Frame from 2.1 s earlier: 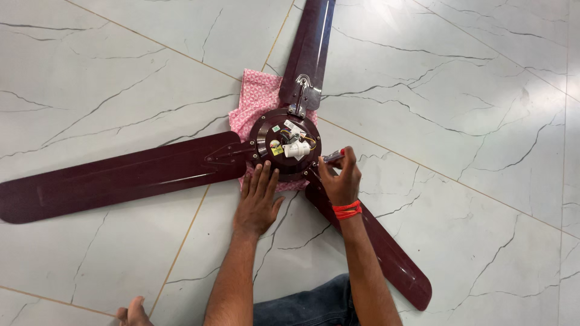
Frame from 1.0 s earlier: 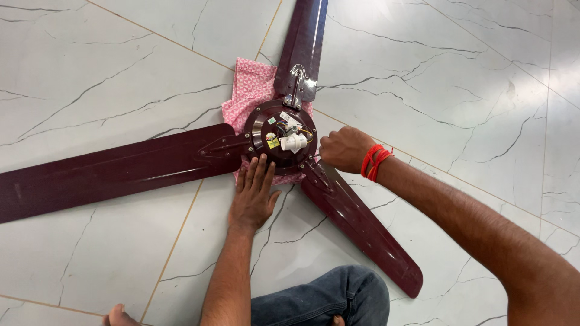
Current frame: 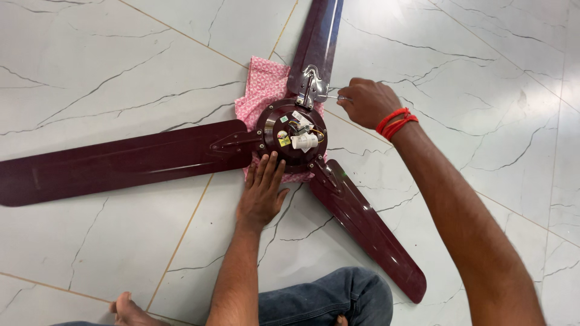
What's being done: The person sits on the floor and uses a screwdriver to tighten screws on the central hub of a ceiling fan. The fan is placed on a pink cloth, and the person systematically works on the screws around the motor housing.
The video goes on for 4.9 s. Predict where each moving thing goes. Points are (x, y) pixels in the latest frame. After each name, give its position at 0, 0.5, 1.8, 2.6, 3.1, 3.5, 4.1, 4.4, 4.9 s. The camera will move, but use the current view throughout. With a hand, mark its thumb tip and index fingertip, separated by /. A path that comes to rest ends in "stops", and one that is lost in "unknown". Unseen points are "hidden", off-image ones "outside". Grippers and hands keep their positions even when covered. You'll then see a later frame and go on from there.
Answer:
screwdriver with clear handle and red cap: (338, 98) (326, 101) (325, 82) (320, 93) hidden hidden hidden hidden hidden
left hand: (289, 190)/(282, 160) (291, 190)/(283, 159) (277, 167)/(282, 103) (274, 163)/(283, 109) (282, 176)/(282, 107) (280, 176)/(282, 107) (281, 174)/(281, 103) (275, 166)/(281, 101) (275, 166)/(282, 102)
right hand: (339, 102)/(340, 100) (327, 105)/(332, 101) (327, 102)/(328, 99) (319, 101)/(320, 97) (325, 98)/(327, 97) (330, 99)/(321, 101) (323, 103)/(332, 105) (317, 108)/(332, 105) (317, 103)/(330, 100)

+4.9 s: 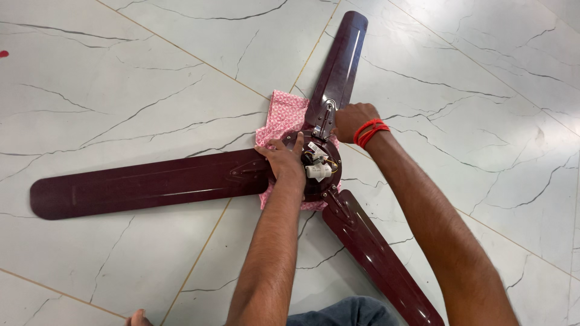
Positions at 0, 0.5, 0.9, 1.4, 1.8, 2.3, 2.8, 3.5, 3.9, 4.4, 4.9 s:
left hand: (290, 191)/(299, 130) (294, 197)/(298, 131) (293, 200)/(298, 132) (293, 201)/(298, 134) (299, 199)/(301, 133) (297, 192)/(302, 135) (300, 192)/(304, 137) (297, 187)/(303, 131) (301, 193)/(305, 136) (294, 183)/(303, 136) (295, 181)/(302, 136)
right hand: (333, 132)/(346, 130) (327, 128)/(332, 126) (329, 129)/(335, 126) (328, 127)/(334, 123) (326, 123)/(330, 121) (328, 126)/(332, 117) (334, 124)/(328, 116) (331, 123)/(330, 110) (320, 117)/(330, 105) (330, 128)/(339, 116) (320, 125)/(335, 110)

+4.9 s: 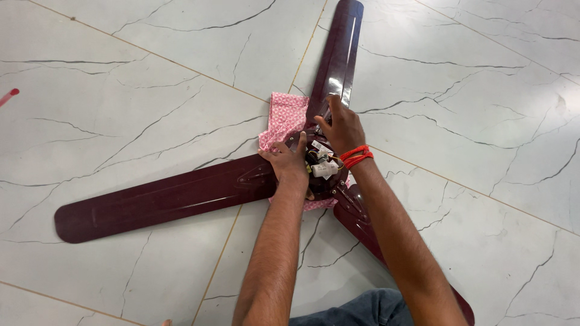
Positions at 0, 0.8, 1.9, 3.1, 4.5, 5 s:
screwdriver with clear handle and red cap: (333, 117) (332, 118) (327, 109) (350, 121) (343, 121) (342, 118)
left hand: (299, 177)/(302, 131) (298, 180)/(301, 131) (301, 185)/(302, 132) (298, 180)/(301, 132) (300, 182)/(300, 132) (303, 193)/(300, 132)
right hand: (316, 119)/(329, 102) (325, 122)/(335, 105) (313, 114)/(329, 108) (338, 125)/(353, 103) (329, 125)/(345, 113) (328, 118)/(344, 111)

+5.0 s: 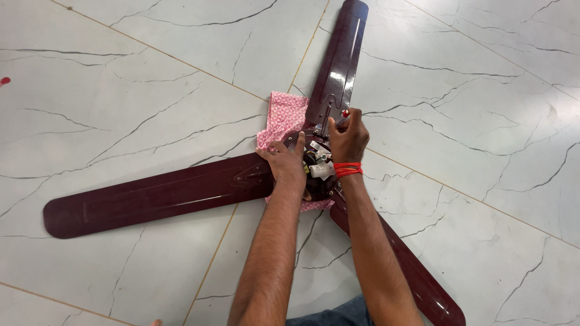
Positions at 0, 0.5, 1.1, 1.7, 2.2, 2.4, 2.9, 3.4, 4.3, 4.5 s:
screwdriver with clear handle and red cap: (343, 120) (383, 152) (386, 175) (380, 184) (383, 186) (381, 186) (379, 188) (375, 189) (354, 185) (352, 186)
left hand: (302, 194)/(300, 132) (298, 179)/(302, 131) (307, 194)/(307, 134) (313, 195)/(302, 136) (325, 232)/(325, 202) (325, 232)/(324, 205) (325, 230)/(323, 206) (324, 230)/(323, 207) (320, 229)/(333, 209) (314, 226)/(336, 212)
right hand: (329, 120)/(346, 113) (368, 149)/(393, 143) (373, 172)/(393, 165) (370, 186)/(391, 171) (375, 187)/(398, 171) (374, 187)/(395, 171) (373, 190)/(394, 173) (366, 188)/(383, 177) (370, 185)/(376, 188) (367, 187)/(373, 190)

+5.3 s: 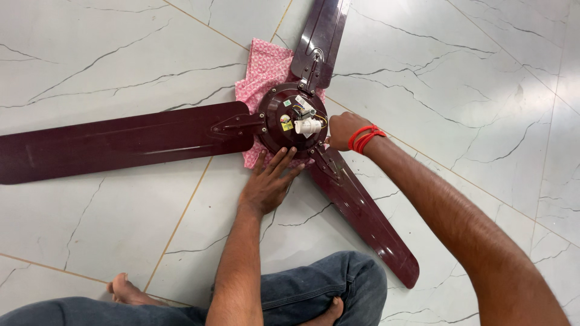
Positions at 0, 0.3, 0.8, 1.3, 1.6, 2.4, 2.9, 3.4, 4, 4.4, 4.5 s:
screwdriver with clear handle and red cap: (327, 141) (326, 143) (326, 142) (332, 147) (319, 162) (320, 162) (333, 153) (345, 154) (340, 154) (337, 153) (335, 153)
left hand: (289, 181)/(301, 166) (289, 181)/(300, 166) (289, 181)/(299, 167) (291, 179)/(299, 163) (288, 179)/(297, 162) (287, 179)/(289, 150) (286, 178)/(296, 155) (286, 179)/(296, 155) (285, 178)/(297, 157) (286, 177)/(294, 154) (287, 176)/(293, 153)
right hand: (328, 142)/(340, 137) (335, 150)/(343, 145) (324, 143)/(344, 150) (321, 162)/(334, 153) (306, 175)/(319, 163) (315, 173)/(322, 161) (331, 156)/(334, 148) (340, 154)/(356, 144) (336, 154)/(352, 142) (332, 153)/(340, 146) (331, 154)/(338, 146)

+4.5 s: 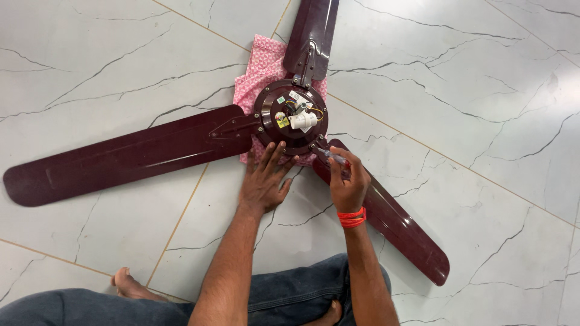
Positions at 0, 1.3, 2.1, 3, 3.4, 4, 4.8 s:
screwdriver with clear handle and red cap: (335, 158) (334, 142) (327, 139) stops
right hand: (331, 158)/(338, 150) (328, 143)/(344, 128) (326, 142)/(340, 125) (330, 140)/(339, 121) (325, 140)/(341, 124) (324, 144)/(334, 126) (327, 143)/(341, 124)

